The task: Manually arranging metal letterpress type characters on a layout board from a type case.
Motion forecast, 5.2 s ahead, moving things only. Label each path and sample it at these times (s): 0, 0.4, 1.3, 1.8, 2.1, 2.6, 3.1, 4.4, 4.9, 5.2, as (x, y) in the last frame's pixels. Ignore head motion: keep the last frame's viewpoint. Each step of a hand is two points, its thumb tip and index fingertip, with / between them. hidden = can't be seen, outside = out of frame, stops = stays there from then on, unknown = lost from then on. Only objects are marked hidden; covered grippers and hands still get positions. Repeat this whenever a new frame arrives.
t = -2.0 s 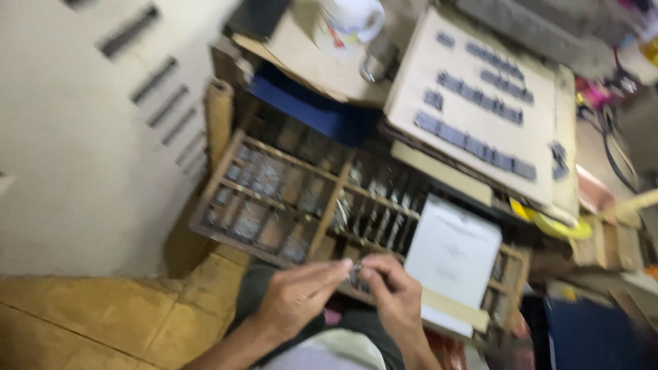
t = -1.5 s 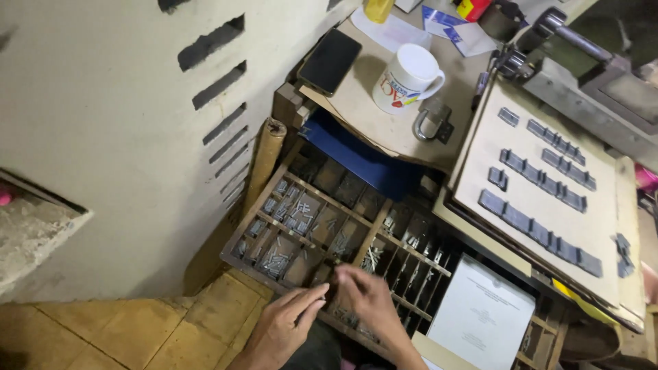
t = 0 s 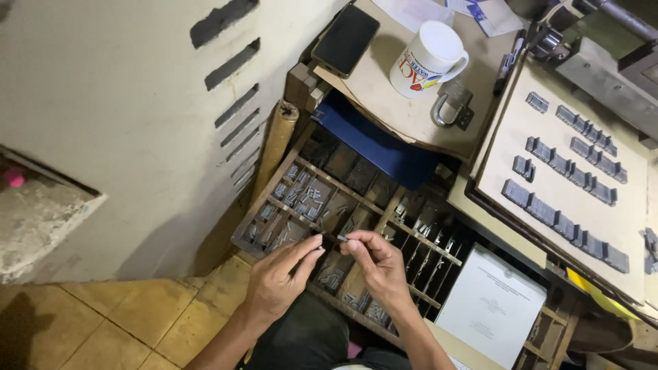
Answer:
small row of metal type: (320, 248) hidden hidden (322, 256) (328, 260) hidden hidden (439, 356) hidden hidden
left hand: (319, 255)/(320, 238) (312, 270)/(324, 247) (304, 288)/(316, 275) (319, 264)/(317, 243) (329, 266)/(326, 244) (342, 282)/(347, 273) (404, 308)/(411, 298) (434, 361)/(451, 343) (441, 368)/(463, 353) (432, 357)/(448, 346)
right hand: (350, 244)/(343, 239) (329, 254)/(323, 259) (320, 162)/(320, 150) (364, 169)/(370, 169) (370, 170)/(368, 171) (374, 223)/(371, 222) (431, 308)/(427, 299) (447, 353)/(433, 341) (446, 364)/(436, 337) (471, 338)/(479, 330)

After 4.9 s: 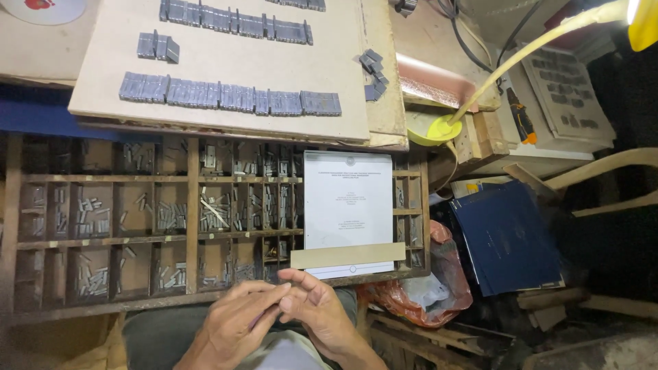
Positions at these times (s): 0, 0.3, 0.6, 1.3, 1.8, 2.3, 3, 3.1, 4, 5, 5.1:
small metal type piece: hidden hidden hidden hidden hidden hidden hidden hidden hidden (39, 236) (54, 253)
left hand: (278, 308)/(285, 283) (267, 303)/(275, 284) (276, 296)/(278, 284) (274, 300)/(268, 272) (273, 296)/(267, 269) (273, 303)/(266, 275) (274, 305)/(267, 278) (274, 305)/(267, 278) (165, 306)/(165, 292) outside outside
right hand: (283, 300)/(279, 276) (322, 250)/(329, 238) (326, 247)/(328, 238) (326, 247)/(327, 238) (326, 248)/(327, 239) (326, 250)/(327, 241) (326, 250)/(327, 241) (326, 250)/(327, 240) (190, 231)/(193, 223) (42, 234)/(49, 237) (58, 249)/(58, 246)

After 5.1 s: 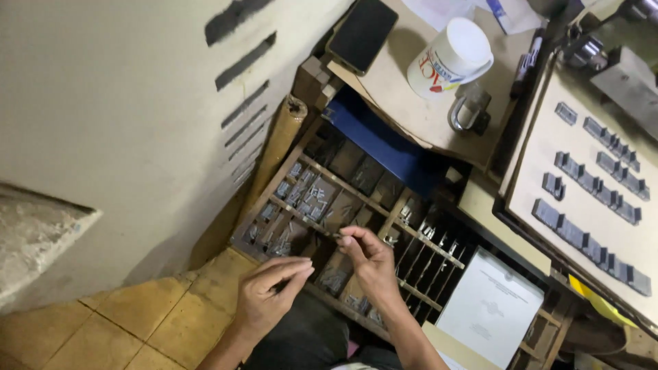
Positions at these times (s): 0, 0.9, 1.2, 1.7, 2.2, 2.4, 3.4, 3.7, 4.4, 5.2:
small row of metal type: hidden hidden hidden hidden (363, 297) (373, 306) (360, 294) (356, 291) (350, 284) (377, 312)
small metal type piece: hidden hidden hidden hidden (390, 275) (395, 289) hidden hidden hidden hidden
left hand: (310, 270)/(311, 262) (348, 308)/(358, 291) (333, 302)/(349, 286) (337, 298)/(347, 286) (366, 300)/(370, 287) (376, 308)/(380, 295) (360, 300)/(365, 283) (355, 297)/(361, 279) (355, 287)/(355, 269) (388, 316)/(394, 305)
right hand: (344, 236)/(340, 231) (369, 295)/(358, 295) (360, 284)/(347, 289) (384, 196)/(381, 200) (398, 283)/(394, 273) (405, 297)/(401, 281) (404, 207)/(401, 198) (384, 220)/(380, 205) (382, 216)/(380, 207) (422, 306)/(416, 296)

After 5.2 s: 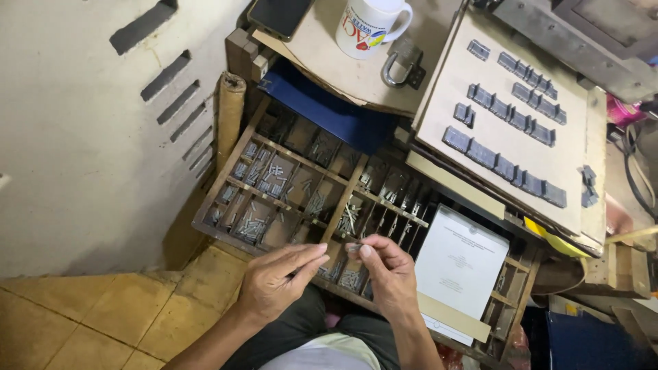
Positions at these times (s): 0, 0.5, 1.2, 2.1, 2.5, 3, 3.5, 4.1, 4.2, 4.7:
small row of metal type: (317, 260) (336, 275) (333, 273) (298, 249) (296, 247) (310, 251) (325, 256) (330, 259) (326, 259) (315, 262)
small metal type piece: hidden hidden hidden hidden hidden (353, 223) (335, 255) hidden hidden hidden
left hand: (325, 261)/(325, 247) (338, 279)/(342, 259) (335, 278)/(338, 254) (299, 258)/(300, 235) (299, 254)/(301, 236) (318, 246)/(318, 232) (330, 263)/(328, 239) (326, 269)/(331, 255) (316, 270)/(321, 260) (307, 306)/(313, 298)
right hand: (362, 250)/(357, 243) (340, 271)/(337, 269) (342, 273)/(333, 268) (352, 167)/(355, 169) (353, 164)/(348, 165) (360, 225)/(358, 219) (341, 262)/(332, 252) (343, 261)/(337, 248) (339, 260)/(335, 254) (282, 227)/(279, 226)

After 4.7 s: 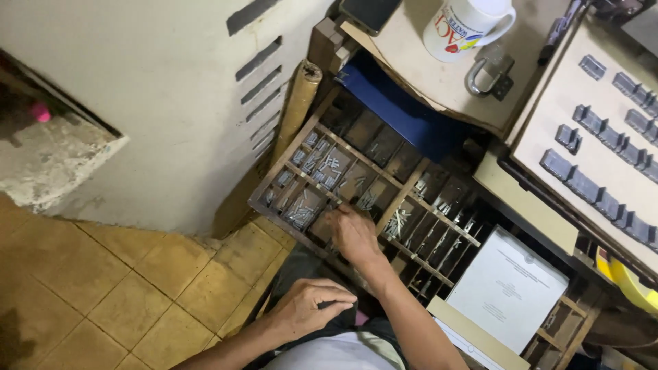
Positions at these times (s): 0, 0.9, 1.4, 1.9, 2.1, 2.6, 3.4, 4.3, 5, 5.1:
small row of metal type: (369, 265) (346, 264) (359, 263) hidden hidden hidden hidden (439, 316) stops
left hand: (350, 305)/(357, 299) (347, 268)/(352, 252) (352, 269)/(362, 250) (337, 241)/(342, 237) (352, 240)/(354, 235) (390, 257)/(400, 257) (427, 321)/(439, 310) (437, 322)/(452, 297) stops
right hand: (331, 221)/(328, 220) (371, 263)/(363, 255) (375, 263)/(370, 239) (373, 155)/(376, 160) (373, 156)/(372, 150) (400, 242)/(393, 240) (450, 321)/(447, 314) (452, 333)/(457, 323) stops

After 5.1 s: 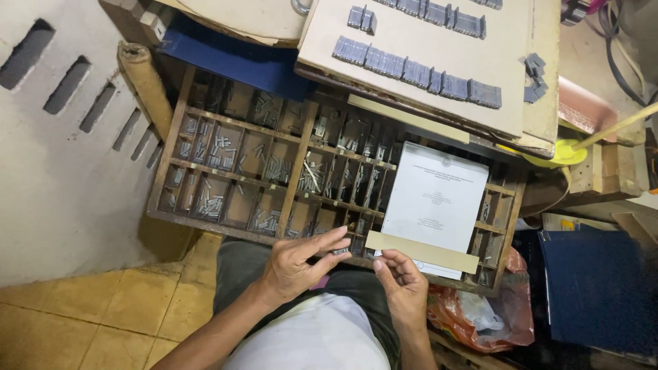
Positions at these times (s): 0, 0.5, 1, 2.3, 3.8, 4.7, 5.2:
small row of metal type: (339, 251) (342, 252) hidden (356, 280) hidden hidden (249, 225)
small metal type piece: hidden hidden hidden hidden hidden (260, 184) (266, 213)
left hand: (344, 257)/(343, 229) (346, 261)/(345, 233) (348, 280)/(362, 259) (353, 286)/(366, 267) (239, 246)/(243, 237) (231, 223)/(223, 206) (258, 228)/(240, 206)
right hand: (377, 264)/(381, 253) (378, 265)/(384, 252) (367, 271)/(371, 255) (365, 279)/(361, 256) (229, 164)/(233, 171) (266, 183)/(262, 176) (274, 214)/(270, 206)

